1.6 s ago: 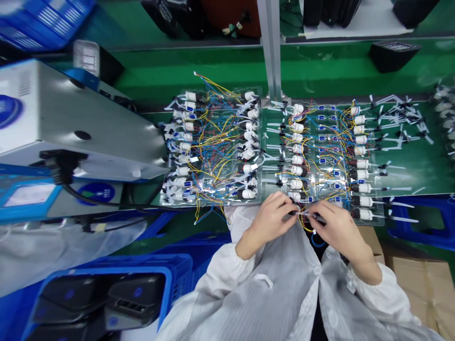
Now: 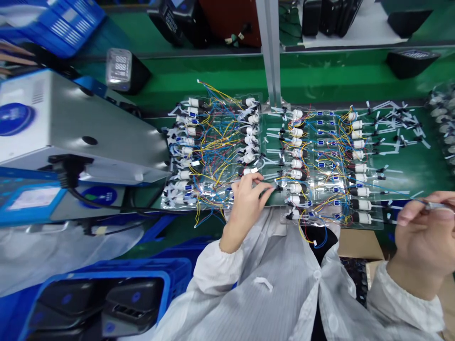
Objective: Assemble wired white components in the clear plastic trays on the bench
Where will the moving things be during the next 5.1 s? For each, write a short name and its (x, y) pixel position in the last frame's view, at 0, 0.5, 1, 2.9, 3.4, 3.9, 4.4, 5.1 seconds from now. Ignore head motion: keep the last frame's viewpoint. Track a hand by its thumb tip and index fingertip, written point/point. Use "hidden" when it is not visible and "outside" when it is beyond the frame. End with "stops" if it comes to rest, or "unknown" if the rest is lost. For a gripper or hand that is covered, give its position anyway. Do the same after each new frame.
white cylindrical pump with wires and tubing: (295, 188) (267, 198) (225, 211) (281, 213) hidden hidden hidden hidden
left hand: (271, 189)/(271, 187) (239, 194)/(238, 192) (108, 211)/(142, 200) (288, 203)/(286, 198) (303, 211)/(304, 208) (303, 215)/(304, 215) (302, 216)/(305, 216) (305, 220)/(306, 219)
right hand: (435, 206)/(453, 204) (411, 194)/(423, 192) (360, 192)/(361, 185) outside (314, 210)/(316, 208) (307, 213)/(305, 213) (306, 216)/(303, 217) (311, 221)/(311, 222)

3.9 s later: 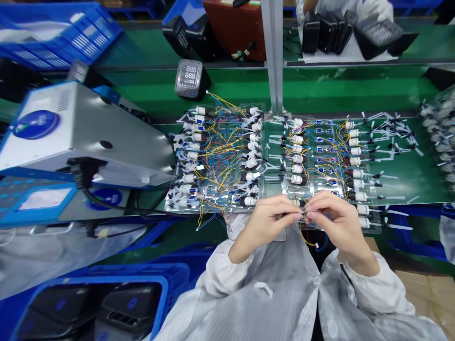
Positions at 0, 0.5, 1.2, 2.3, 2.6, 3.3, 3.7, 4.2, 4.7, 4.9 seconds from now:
white cylindrical pump with wires and tubing: hidden hidden hidden (297, 235) (339, 217) (307, 185) (290, 191) (295, 192) stops
left hand: (304, 217)/(304, 217) (303, 218)/(305, 218) (306, 222)/(306, 220) (320, 273)/(315, 222) (300, 212)/(301, 179) (299, 237)/(304, 213) (298, 238)/(301, 219) (286, 204)/(291, 191) (272, 186)/(273, 174) (279, 186)/(279, 177)
right hand: (307, 215)/(306, 214) (306, 218)/(304, 219) (311, 223)/(311, 223) (345, 251)/(357, 253) (416, 230)/(448, 234) (333, 181)/(340, 180) (300, 190)/(299, 192) (306, 195)/(302, 194) (316, 197)/(312, 192) (311, 194)/(307, 188)

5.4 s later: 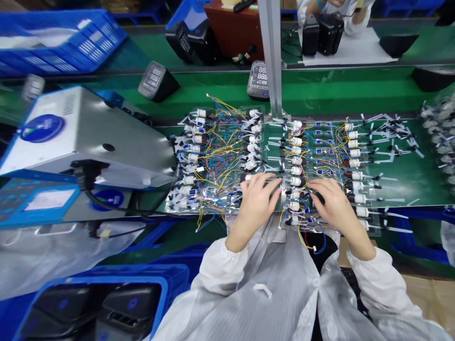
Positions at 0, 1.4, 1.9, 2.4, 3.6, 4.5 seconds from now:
white cylindrical pump with wires and tubing: (296, 181) hidden (214, 246) (192, 230) (293, 184) (290, 191)
right hand: (315, 195)/(306, 190) (321, 188)/(321, 185) (297, 186)/(290, 188) (339, 162)/(337, 160) (301, 185)/(300, 178) (298, 187)/(296, 186)

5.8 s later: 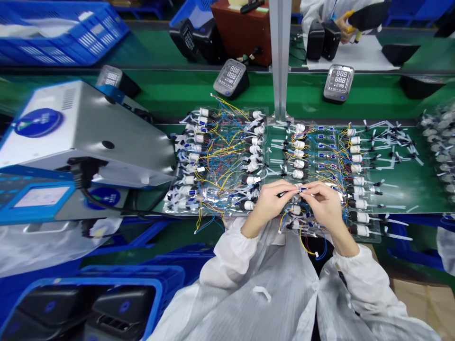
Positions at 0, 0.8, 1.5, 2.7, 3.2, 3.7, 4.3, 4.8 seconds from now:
white cylindrical pump with wires and tubing: (294, 197) (299, 188) (332, 193) stops
white cylindrical pump with wires and tubing: (298, 174) (300, 174) (289, 198) (265, 197) (269, 188) (285, 186) (292, 180) (284, 177)
left hand: (297, 191)/(301, 192) (287, 174)/(285, 170) (255, 188)/(255, 180) (226, 186)/(227, 181) (230, 184)/(229, 181) (238, 186)/(236, 182) (263, 176)/(263, 175) (252, 165)/(249, 165)
right hand: (302, 193)/(303, 196) (307, 193)/(302, 190) (329, 190)/(328, 178) (309, 208)/(309, 204) (337, 195)/(335, 193) unknown

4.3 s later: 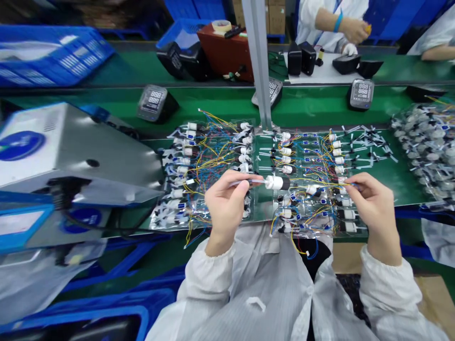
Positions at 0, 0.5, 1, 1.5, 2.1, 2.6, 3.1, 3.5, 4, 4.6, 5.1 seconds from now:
white cylindrical pump with wires and tubing: (311, 189) (311, 189) (311, 189) (311, 189) (315, 191) (311, 190) (291, 187) (290, 189) stops
white cylindrical pump with wires and tubing: (277, 183) (268, 180) (282, 155) (288, 178) (397, 203) (398, 210) (397, 210) (401, 212) (384, 210) (340, 203) (343, 208)
left hand: (249, 181)/(250, 179) (238, 172)/(235, 171) (242, 141)/(237, 143) (285, 157)/(274, 147) (297, 191)/(311, 198) (299, 190)/(300, 192) (288, 185)/(288, 186) (290, 187)/(289, 188) (314, 191)/(314, 184) (334, 199)/(334, 195) (358, 222)/(337, 203)
right hand: (346, 186)/(345, 183) (337, 190)/(336, 190) (374, 162)/(372, 163) (343, 173)/(342, 176) (428, 167)/(421, 173) (427, 177)/(421, 184) (428, 179)/(423, 184) (431, 181)/(426, 187) (405, 175)/(402, 182) (349, 183)/(349, 183) (363, 177)/(362, 180)

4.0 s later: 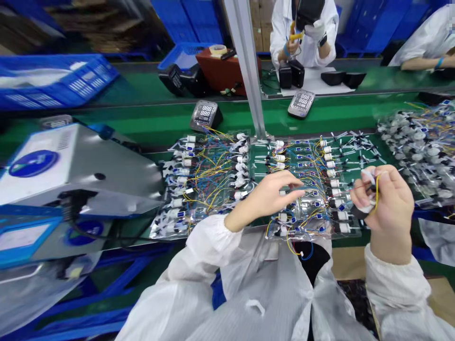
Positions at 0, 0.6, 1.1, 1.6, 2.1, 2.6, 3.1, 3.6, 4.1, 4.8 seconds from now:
white cylindrical pump with wires and tubing: (363, 206) (327, 202) (329, 206) (302, 197) (260, 173) (276, 180) (278, 176) (281, 185) stops
left hand: (303, 193)/(303, 186) (321, 199)/(322, 195) (342, 218)/(325, 202) (317, 204)/(312, 197) (226, 149)/(243, 154) (271, 173)/(271, 174) (268, 177)/(268, 176) (284, 189)/(287, 188) (288, 196)/(289, 196) (288, 197)/(291, 198)
right hand: (377, 173)/(376, 180) (332, 183)/(333, 183) (344, 177)/(345, 180) (343, 182)/(346, 187) (351, 197)/(358, 193) (390, 174)/(409, 170) (395, 158)/(420, 150) (294, 196)/(293, 194) (292, 194)/(292, 193) (291, 197)/(292, 199)

